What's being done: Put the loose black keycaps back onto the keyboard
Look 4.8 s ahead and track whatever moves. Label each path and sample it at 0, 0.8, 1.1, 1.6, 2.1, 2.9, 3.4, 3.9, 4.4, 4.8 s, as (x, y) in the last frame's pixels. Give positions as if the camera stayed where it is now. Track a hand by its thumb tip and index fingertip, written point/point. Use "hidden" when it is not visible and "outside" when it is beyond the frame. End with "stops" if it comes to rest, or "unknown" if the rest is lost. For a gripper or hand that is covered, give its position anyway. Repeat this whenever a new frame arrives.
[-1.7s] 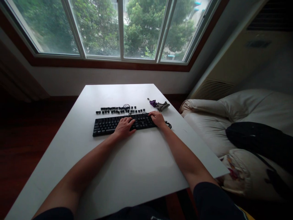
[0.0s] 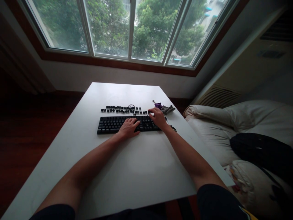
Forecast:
right hand: (150, 114)/(148, 111) (154, 118)/(152, 117) (153, 118)/(151, 117) (152, 119)/(151, 117) (153, 119)/(151, 117) (153, 119)/(151, 117) (152, 119)/(151, 118) (154, 106)/(156, 112) (148, 109)/(150, 111) (147, 113)/(146, 111)

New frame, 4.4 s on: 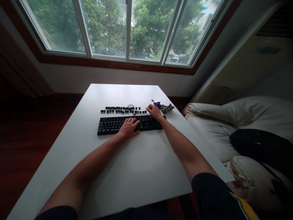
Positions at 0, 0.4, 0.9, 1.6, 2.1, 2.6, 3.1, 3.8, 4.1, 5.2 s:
right hand: (147, 109)/(148, 110) (146, 113)/(145, 110) (147, 115)/(147, 114) (147, 118)/(146, 117) (147, 118)/(145, 117) (146, 116)/(145, 116) (147, 110)/(148, 113) (144, 111)/(144, 110) (143, 113)/(142, 111) (144, 119)/(144, 118)

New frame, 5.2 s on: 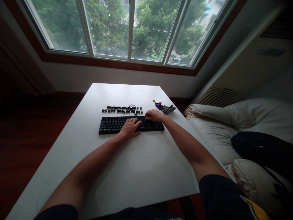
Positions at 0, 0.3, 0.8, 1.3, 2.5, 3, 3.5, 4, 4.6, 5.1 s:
black keycap: (141, 112) (141, 112) (141, 112) (141, 112) (141, 112) (143, 112) (145, 116) stops
right hand: (146, 119)/(146, 118) (146, 119)/(146, 119) (146, 119)/(146, 118) (146, 118)/(146, 118) (145, 112)/(145, 112) (143, 113)/(143, 112) (146, 117)/(144, 117) stops

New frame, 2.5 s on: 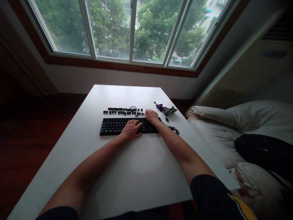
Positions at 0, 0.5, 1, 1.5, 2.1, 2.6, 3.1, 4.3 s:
black keycap: (142, 114) (143, 113) (145, 117) (145, 119) (145, 119) (145, 119) hidden hidden
right hand: (145, 113)/(146, 114) (144, 115)/(143, 113) (146, 119)/(144, 119) (146, 120)/(145, 120) (146, 121)/(145, 120) (146, 121)/(145, 120) (145, 114)/(145, 116) (143, 114)/(144, 116)

